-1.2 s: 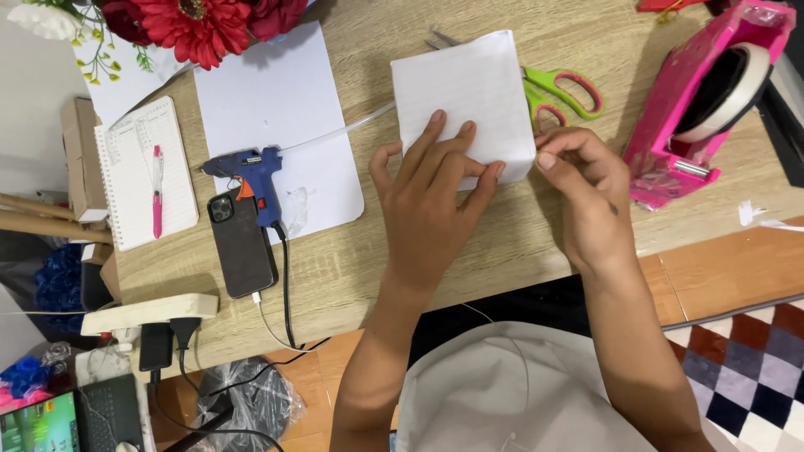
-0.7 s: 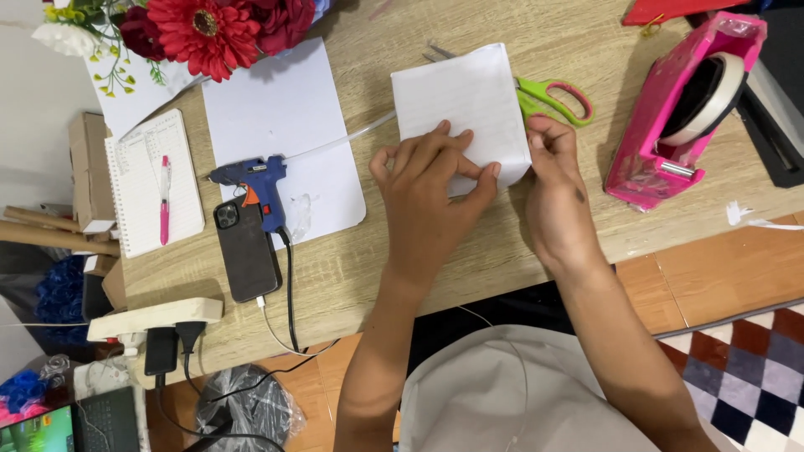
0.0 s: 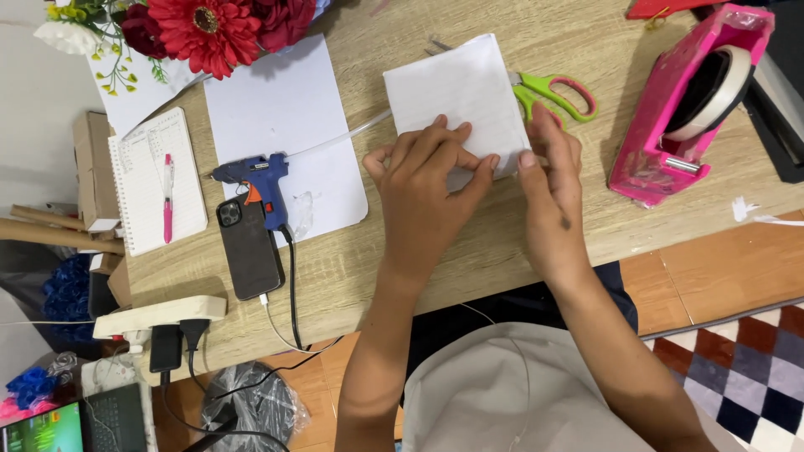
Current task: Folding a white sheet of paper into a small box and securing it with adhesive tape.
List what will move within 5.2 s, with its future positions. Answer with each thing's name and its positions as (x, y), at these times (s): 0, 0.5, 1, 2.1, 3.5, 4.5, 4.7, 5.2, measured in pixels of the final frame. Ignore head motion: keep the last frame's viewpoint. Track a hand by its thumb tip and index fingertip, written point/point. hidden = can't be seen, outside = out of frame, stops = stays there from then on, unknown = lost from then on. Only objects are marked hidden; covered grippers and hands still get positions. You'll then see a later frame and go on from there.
white paper box: (456, 105) (452, 104) (446, 102) (445, 114) (434, 108) (434, 108) (433, 112) (505, 120)
left hand: (492, 153)/(472, 175) (489, 166)/(469, 172) (478, 165)/(431, 179) (475, 182)/(445, 150) (689, 176)/(681, 143) (378, 215)/(380, 203) (370, 209)/(359, 181) (420, 221)/(410, 188)
right hand: (527, 157)/(540, 109) (516, 147)/(512, 98) (507, 144)/(507, 94) (516, 168)/(519, 145) (685, 166)/(693, 137) (502, 189)/(512, 161) (453, 194)/(441, 148) (499, 218)/(525, 195)

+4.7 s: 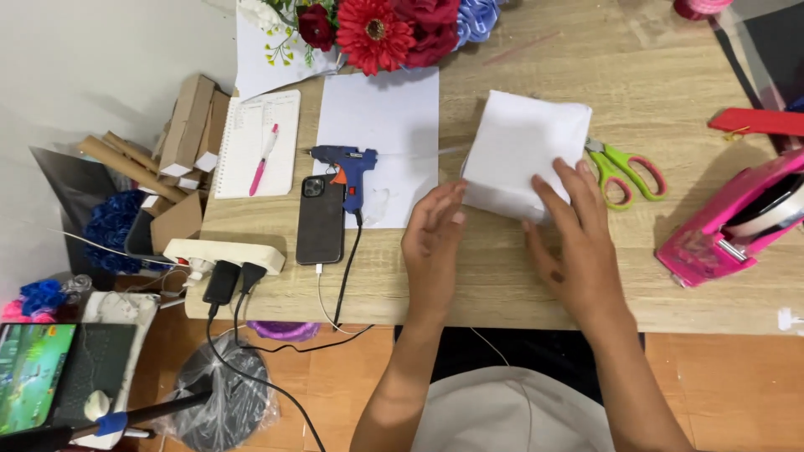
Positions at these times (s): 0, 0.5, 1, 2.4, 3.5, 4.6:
white paper box: (526, 154) (591, 178) (564, 164) (539, 185) (539, 187) (558, 203)
left hand: (463, 213)/(457, 189) (515, 231)/(511, 202) (483, 166)/(490, 169) (529, 239)/(502, 200) (517, 247)/(485, 220) (519, 257)/(502, 188)
right hand: (531, 225)/(538, 182) (562, 260)/(593, 245) (538, 232)/(651, 145) (543, 222)/(555, 234) (547, 216)/(532, 227) (537, 264)/(613, 210)

